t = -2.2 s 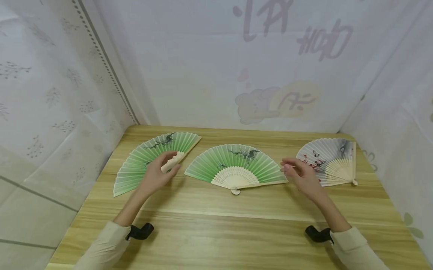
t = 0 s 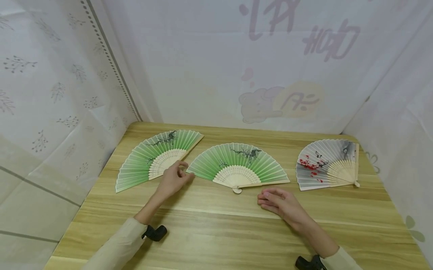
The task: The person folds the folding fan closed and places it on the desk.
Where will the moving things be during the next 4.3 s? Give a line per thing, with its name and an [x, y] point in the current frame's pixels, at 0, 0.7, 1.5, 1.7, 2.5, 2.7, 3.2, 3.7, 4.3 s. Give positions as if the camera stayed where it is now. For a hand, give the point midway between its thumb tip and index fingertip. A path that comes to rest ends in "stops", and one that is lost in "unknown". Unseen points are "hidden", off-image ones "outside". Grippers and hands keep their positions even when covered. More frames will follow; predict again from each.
right hand: [258, 195] [255, 193] [253, 191] [252, 191] [251, 189] [251, 188] [249, 186] [250, 181] [253, 178]

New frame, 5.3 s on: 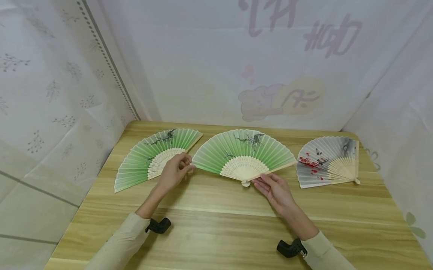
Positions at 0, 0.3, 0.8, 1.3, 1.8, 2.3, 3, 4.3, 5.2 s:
left hand: [187, 166] [186, 165] [186, 164] [191, 159] [190, 154] [192, 147] [199, 141] [205, 137] [209, 134]
right hand: [257, 176] [256, 175] [256, 178] [258, 176] [256, 172] [254, 172] [252, 173] [245, 174] [240, 174]

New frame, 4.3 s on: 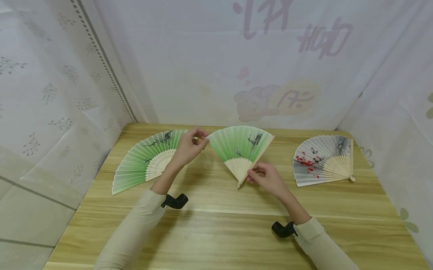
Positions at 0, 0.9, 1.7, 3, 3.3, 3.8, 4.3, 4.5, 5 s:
green folding fan: [240, 152] [236, 153] [234, 155] [232, 155] [232, 155] [232, 157] stops
left hand: [203, 138] [206, 134] [213, 133] [217, 129] [217, 129] [217, 131] [220, 132] stops
right hand: [242, 174] [237, 174] [235, 175] [229, 174] [230, 171] [229, 174] stops

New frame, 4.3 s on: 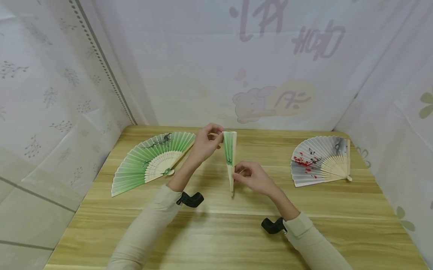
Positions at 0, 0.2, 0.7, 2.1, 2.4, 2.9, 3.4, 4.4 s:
green folding fan: [230, 160] [231, 160] [231, 160] [229, 159] [227, 160] [235, 163] [237, 167] [237, 168]
left hand: [218, 133] [220, 134] [220, 135] [220, 133] [219, 134] [224, 167] [228, 173] [228, 172]

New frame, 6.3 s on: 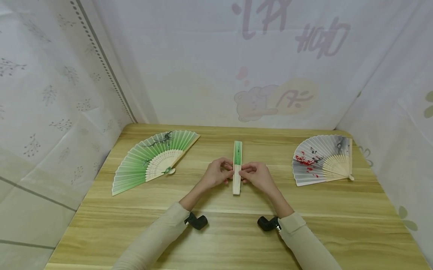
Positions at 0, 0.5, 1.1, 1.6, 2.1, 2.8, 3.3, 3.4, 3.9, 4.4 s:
left hand: [228, 170] [228, 171] [227, 172] [224, 172] [213, 172] [197, 169] [185, 168] [182, 167] [163, 168] [145, 169]
right hand: [235, 173] [234, 173] [237, 174] [237, 172] [239, 171] [233, 167] [225, 163] [224, 162] [212, 161] [202, 163]

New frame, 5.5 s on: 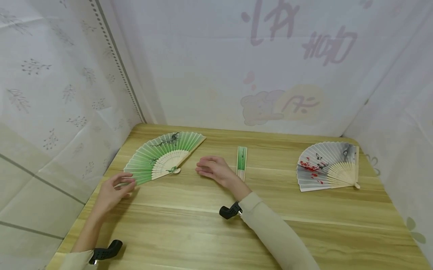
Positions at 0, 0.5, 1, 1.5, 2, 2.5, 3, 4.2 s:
green folding fan: [160, 155] [160, 155] [160, 155] [160, 156] [160, 156] [160, 155] [160, 156] [167, 147]
left hand: [126, 180] [117, 187] [110, 190] [111, 189] [112, 189] [112, 189] [112, 191] [117, 182]
right hand: [195, 162] [192, 161] [188, 161] [183, 161] [177, 160] [175, 160] [175, 161] [182, 156]

